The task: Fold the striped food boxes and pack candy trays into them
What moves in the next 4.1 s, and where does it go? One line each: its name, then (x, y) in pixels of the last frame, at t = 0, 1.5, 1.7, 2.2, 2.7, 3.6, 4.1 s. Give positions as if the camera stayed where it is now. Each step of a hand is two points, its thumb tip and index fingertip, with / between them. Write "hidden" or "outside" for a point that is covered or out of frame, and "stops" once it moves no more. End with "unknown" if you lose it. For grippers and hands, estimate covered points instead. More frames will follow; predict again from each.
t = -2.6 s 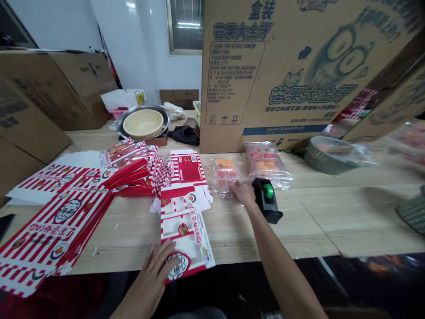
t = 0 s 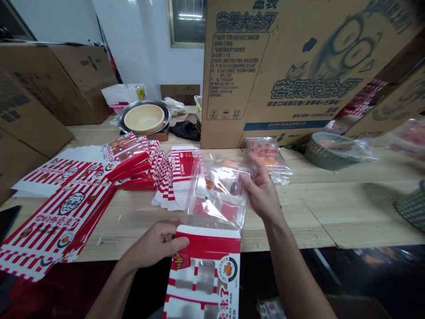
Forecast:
red-and-white striped food box: (203, 279) (180, 213) (183, 212) (181, 210) (179, 212) (178, 211) (186, 211)
left hand: (187, 238)/(188, 249) (165, 217)/(156, 208) (167, 215)/(168, 211) (161, 208)/(166, 212) (160, 212)/(165, 211) (170, 220)/(168, 216) (169, 212)/(172, 211)

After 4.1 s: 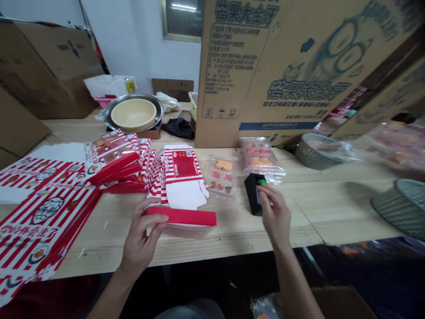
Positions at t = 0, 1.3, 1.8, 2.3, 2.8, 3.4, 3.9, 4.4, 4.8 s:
red-and-white striped food box: (183, 222) (160, 308) (112, 264) (79, 234) (58, 215) stops
red-and-white striped food box: (184, 170) (184, 170) (184, 170) (184, 170) (185, 173) (189, 222) (180, 286) (179, 286) outside
left hand: (163, 220)/(166, 219) (192, 254)/(196, 256) unknown
right hand: (258, 196)/(253, 191) (193, 279)/(185, 242) (210, 208)/(209, 214) (222, 183)/(235, 176) (202, 194)/(203, 187) (211, 228)/(208, 222) (188, 260)/(180, 241) (201, 253)/(201, 229) (220, 228)/(214, 229)

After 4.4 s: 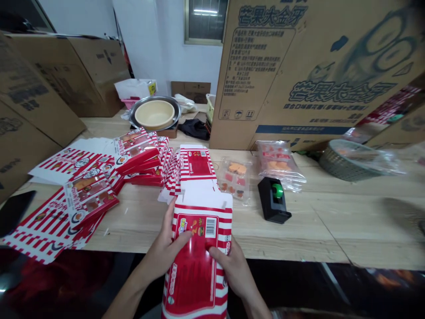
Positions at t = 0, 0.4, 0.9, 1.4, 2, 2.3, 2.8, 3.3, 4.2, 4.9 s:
red-and-white striped food box: (198, 257) (200, 274) (202, 279) (204, 287) (204, 289) (202, 277) (179, 258) (177, 279) (204, 206) (194, 228)
clear wrapped candy tray: (235, 179) (235, 179) (235, 179) (235, 179) (235, 179) (235, 179) (235, 179) (235, 179) (236, 178) (258, 192)
left hand: (188, 227)/(175, 198) (182, 231)/(183, 224) (185, 237)/(189, 232) (188, 242)/(192, 228) (183, 244)/(190, 237) (172, 228)/(175, 223) (171, 209)/(171, 208) (192, 218)/(196, 223) (172, 257)/(190, 250) (181, 201)/(173, 188)
right hand: (212, 247)/(212, 225) (232, 226)/(225, 226) (225, 227)/(221, 220) (213, 234)/(211, 227) (224, 245)/(222, 243) (260, 231)/(249, 222) (286, 215)/(285, 218) (257, 229)/(252, 222) (235, 195)/(236, 190) (297, 185)/(293, 188)

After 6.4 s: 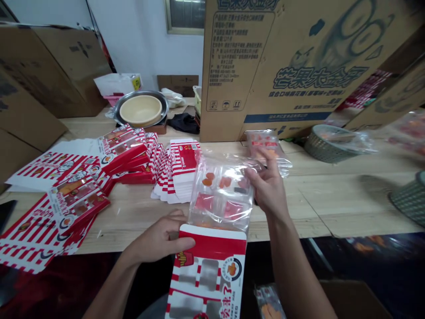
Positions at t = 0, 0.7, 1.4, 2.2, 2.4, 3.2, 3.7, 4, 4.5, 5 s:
red-and-white striped food box: (207, 276) (196, 278) (187, 257) (181, 278) (185, 281) (190, 281) (199, 284) (201, 282) (174, 261) (174, 269)
clear wrapped candy tray: (222, 195) (191, 283) hidden hidden hidden hidden hidden hidden hidden hidden
left hand: (192, 243)/(190, 250) (183, 226)/(180, 239) (163, 233)/(150, 210) (163, 235)/(166, 238) (166, 239)/(170, 248) (173, 249)/(173, 256) (183, 254)/(182, 258) (181, 251)/(180, 253) (157, 222)/(156, 222) (172, 213)/(173, 218)
right hand: (245, 169)/(250, 152) (218, 249)/(215, 245) (218, 213)/(221, 199) (206, 233)/(203, 238) (201, 236)/(207, 237) (206, 257)/(204, 248) (222, 262)/(215, 253) (232, 267)/(218, 250) (275, 195)/(271, 197) (262, 205)/(263, 212)

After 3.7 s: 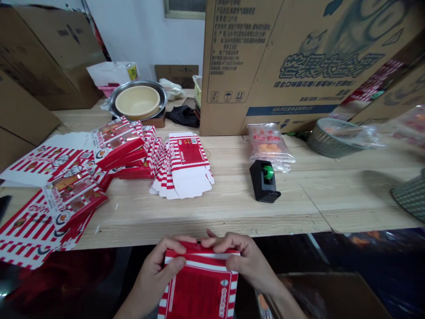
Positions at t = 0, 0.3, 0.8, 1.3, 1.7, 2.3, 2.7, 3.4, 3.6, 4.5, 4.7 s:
red-and-white striped food box: (199, 285) (201, 283) (169, 262) (172, 268) (171, 288) (93, 296) outside (59, 194) stops
red-and-white striped food box: (189, 159) (189, 159) (189, 159) (189, 159) (189, 159) (189, 159) (189, 159) (199, 167) (192, 229) (181, 258) (186, 256)
left hand: (182, 251)/(181, 255) (180, 248)/(180, 250) (155, 219)/(155, 218) (171, 210)/(172, 215) (194, 222)/(193, 230) (71, 289)/(90, 246) (51, 209)/(42, 205) (179, 174)/(183, 168) (191, 178)/(191, 173) (185, 214)/(172, 230) (181, 207)/(182, 203)
right hand: (223, 261)/(216, 251) (234, 266)/(218, 248) (277, 190)/(273, 192) (263, 201)/(264, 207) (206, 251)/(197, 203) (192, 229)/(190, 231) (210, 168)/(216, 165) (218, 188)/(218, 184) (220, 231)/(218, 229) (185, 277)/(181, 225) (184, 251)/(182, 230)

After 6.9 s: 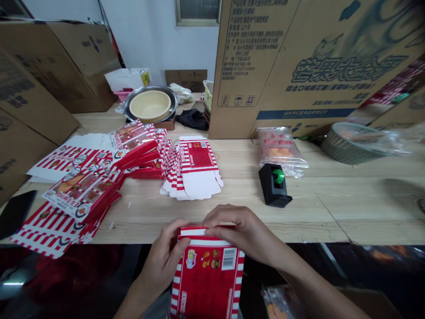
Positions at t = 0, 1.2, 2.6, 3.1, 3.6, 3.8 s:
red-and-white striped food box: (208, 275) (161, 248) (220, 199) (204, 210) (208, 212) (211, 222)
clear wrapped candy tray: (280, 148) (280, 148) (280, 148) (278, 148) (296, 142) (241, 165)
left hand: (182, 238)/(183, 223) (151, 203)/(153, 203) (181, 187)/(179, 176) (193, 240)/(199, 229) (218, 176)/(210, 162) (222, 172)/(211, 156)
right hand: (209, 232)/(204, 234) (289, 189)/(286, 193) (240, 200)/(239, 210) (293, 158)/(298, 161) (350, 145)/(348, 152) (297, 179)/(289, 181)

